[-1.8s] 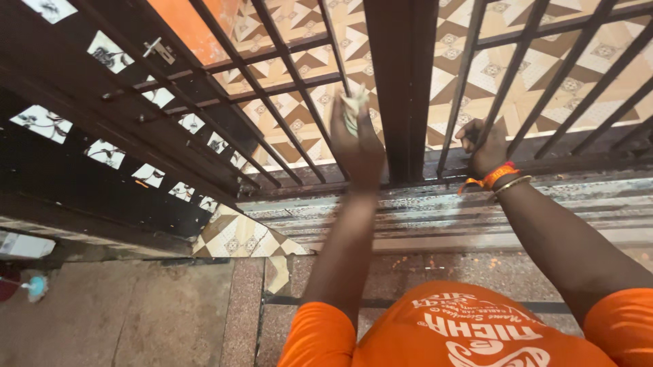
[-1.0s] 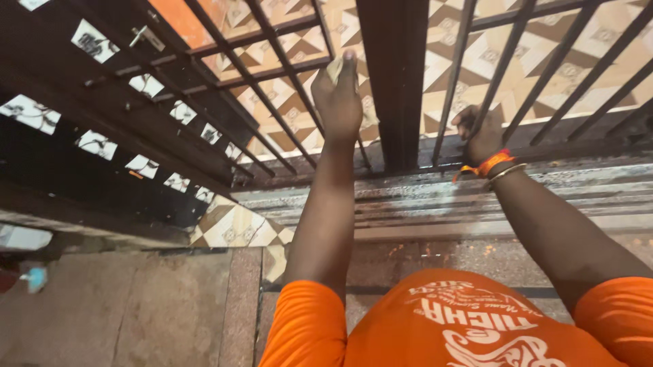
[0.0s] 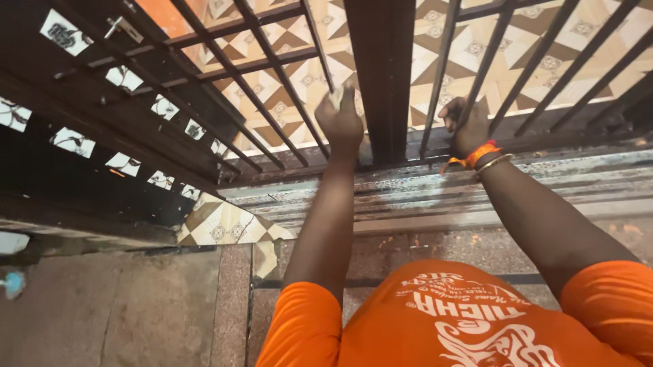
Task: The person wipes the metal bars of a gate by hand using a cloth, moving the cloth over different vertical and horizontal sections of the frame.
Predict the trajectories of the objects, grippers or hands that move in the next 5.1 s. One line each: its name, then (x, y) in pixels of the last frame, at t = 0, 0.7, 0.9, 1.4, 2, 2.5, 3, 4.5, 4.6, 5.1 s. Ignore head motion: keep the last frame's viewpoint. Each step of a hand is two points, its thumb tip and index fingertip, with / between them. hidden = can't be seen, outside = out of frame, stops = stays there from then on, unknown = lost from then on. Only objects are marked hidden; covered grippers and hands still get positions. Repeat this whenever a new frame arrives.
pale yellow cloth: (338, 98) (338, 79) (343, 116) (333, 92) (322, 68) (333, 104) (341, 116) (336, 100) (335, 105) (333, 81)
left hand: (349, 84)/(352, 86) (350, 71)/(348, 72) (350, 104)/(353, 113) (344, 88)/(343, 81) (336, 58)/(339, 70) (347, 90)/(349, 99) (351, 103)/(353, 114) (341, 84)/(343, 96) (341, 83)/(342, 93) (347, 66)/(347, 82)
right hand: (469, 95)/(447, 114) (473, 100)/(448, 118) (456, 96)/(446, 104) (464, 105)/(444, 122) (465, 102)/(446, 118) (470, 97)/(445, 113) (470, 97)/(446, 116) (463, 96)/(445, 112) (462, 92)/(446, 108) (466, 90)/(443, 112)

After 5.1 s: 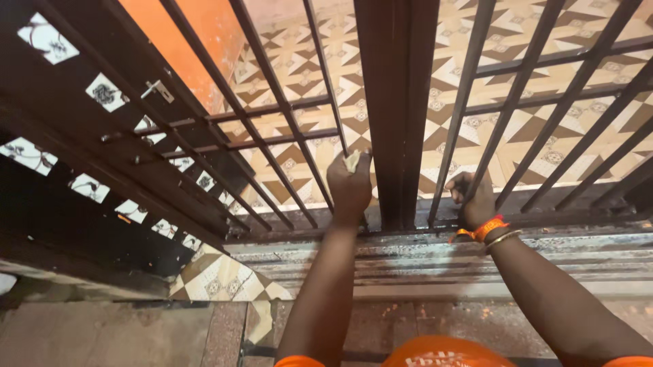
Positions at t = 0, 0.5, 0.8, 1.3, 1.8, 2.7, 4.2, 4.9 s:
pale yellow cloth: (352, 161) (357, 193) (348, 159) (342, 161) (352, 180) (357, 183) (353, 190) (351, 200)
left hand: (365, 150)/(364, 163) (366, 180)/(368, 185) (354, 151)/(358, 163) (357, 153)/(359, 165) (365, 170)/(361, 177) (367, 172)/(363, 184) (364, 178)/(359, 182) (362, 187)/(362, 198)
right hand: (472, 173)/(451, 191) (477, 174)/(451, 191) (469, 177)/(448, 194) (474, 176)/(449, 192) (471, 178)/(453, 189) (476, 175)/(453, 191) (464, 179)/(447, 196) (453, 190)/(445, 199)

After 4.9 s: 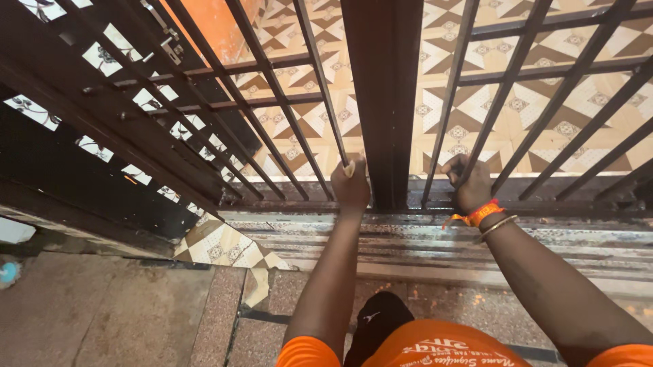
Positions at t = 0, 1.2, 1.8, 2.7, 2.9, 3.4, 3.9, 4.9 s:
pale yellow cloth: (349, 168) (357, 176) (349, 166) (346, 144) (353, 170) (350, 163) (364, 195) (377, 105)
left hand: (361, 155)/(360, 167) (362, 161)/(361, 165) (360, 153)/(363, 156) (358, 128)/(355, 137) (366, 162)/(364, 175) (361, 150)/(360, 163) (369, 200)/(357, 180) (410, 119)/(397, 87)
right hand: (456, 166)/(447, 175) (463, 157)/(446, 170) (461, 157)/(445, 172) (470, 153)/(446, 171) (466, 152)/(450, 169) stops

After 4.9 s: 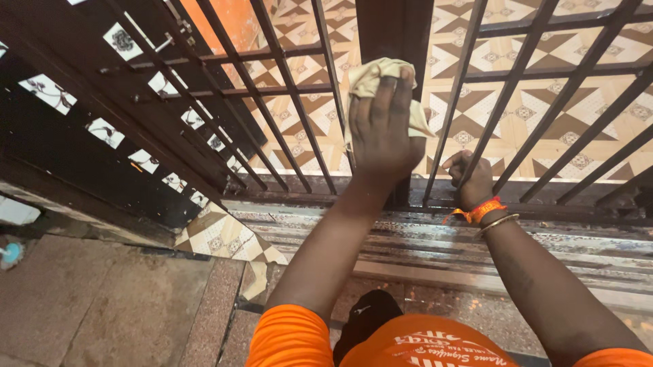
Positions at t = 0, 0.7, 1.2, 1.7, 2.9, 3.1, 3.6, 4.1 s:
pale yellow cloth: (384, 92) (392, 111) (390, 137) (384, 147) (444, 109) (441, 106) (427, 155) (445, 147)
left hand: (416, 108)/(403, 73) (438, 141)/(405, 94) (432, 166)/(406, 128) (432, 183)/(396, 141) (365, 108)/(362, 108) (370, 114)/(362, 114) (367, 112)/(356, 109) (363, 112)/(360, 125)
right hand: (468, 147)/(449, 167) (467, 147)/(453, 160) (468, 143)/(448, 160) (470, 151)/(449, 155) (455, 96)/(447, 104) (444, 95)/(448, 95) (425, 142)/(429, 144) (432, 131)/(438, 138)

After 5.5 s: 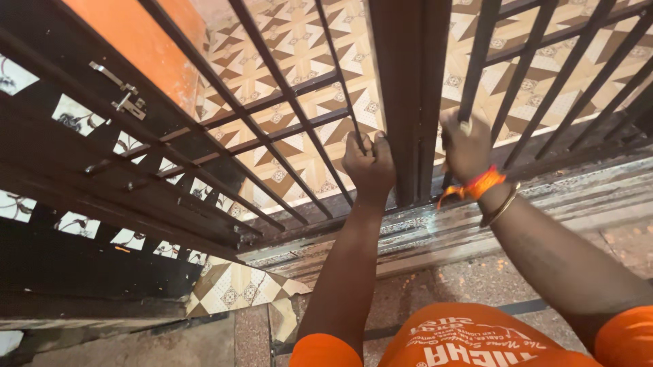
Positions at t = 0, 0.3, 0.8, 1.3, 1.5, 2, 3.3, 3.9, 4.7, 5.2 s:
pale yellow cloth: (463, 127) (461, 135) (453, 165) (459, 113) (451, 162) (449, 165) (423, 173) (441, 156) (437, 147) (430, 156)
left hand: (378, 133)/(372, 148) (380, 134)/(374, 148) (380, 134)/(374, 147) (376, 134)/(370, 146) (377, 134)/(370, 146) (377, 136)/(369, 147) (375, 140)/(369, 152) (378, 139)/(370, 150) (375, 148)/(370, 151) (376, 154)/(370, 153)
right hand: (446, 118)/(443, 130) (445, 123)/(443, 134) (441, 151)/(438, 159) (445, 105)/(447, 108) (434, 148)/(434, 160) (437, 158)/(439, 157) (411, 188)/(425, 152) (402, 199)/(410, 154) (406, 190)/(407, 144) (406, 200)/(409, 154)

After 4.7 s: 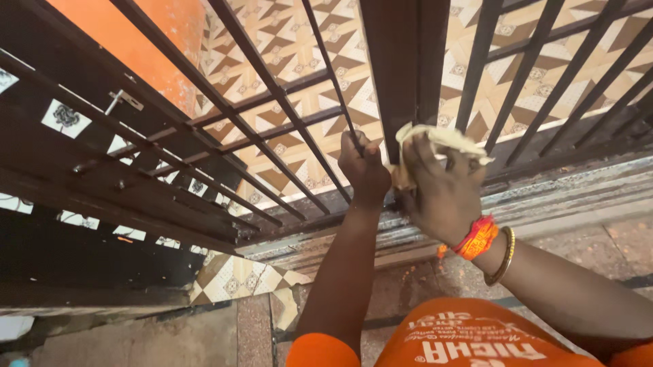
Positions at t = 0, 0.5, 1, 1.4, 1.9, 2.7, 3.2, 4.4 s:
pale yellow cloth: (437, 145) (430, 152) (435, 167) (427, 158) (420, 163) (421, 155) (420, 170) (420, 189)
left hand: (371, 146)/(367, 147) (372, 153)/(366, 150) (381, 138)/(365, 150) (388, 140)/(370, 152) (386, 140)/(368, 148) (377, 139)/(365, 151) stops
right hand: (403, 189)/(405, 142) (404, 198)/(408, 150) (408, 170)/(433, 133) (411, 155)/(434, 119) (397, 166)/(422, 131) (393, 150)/(415, 124) (412, 153)/(419, 133) (435, 165)/(414, 148)

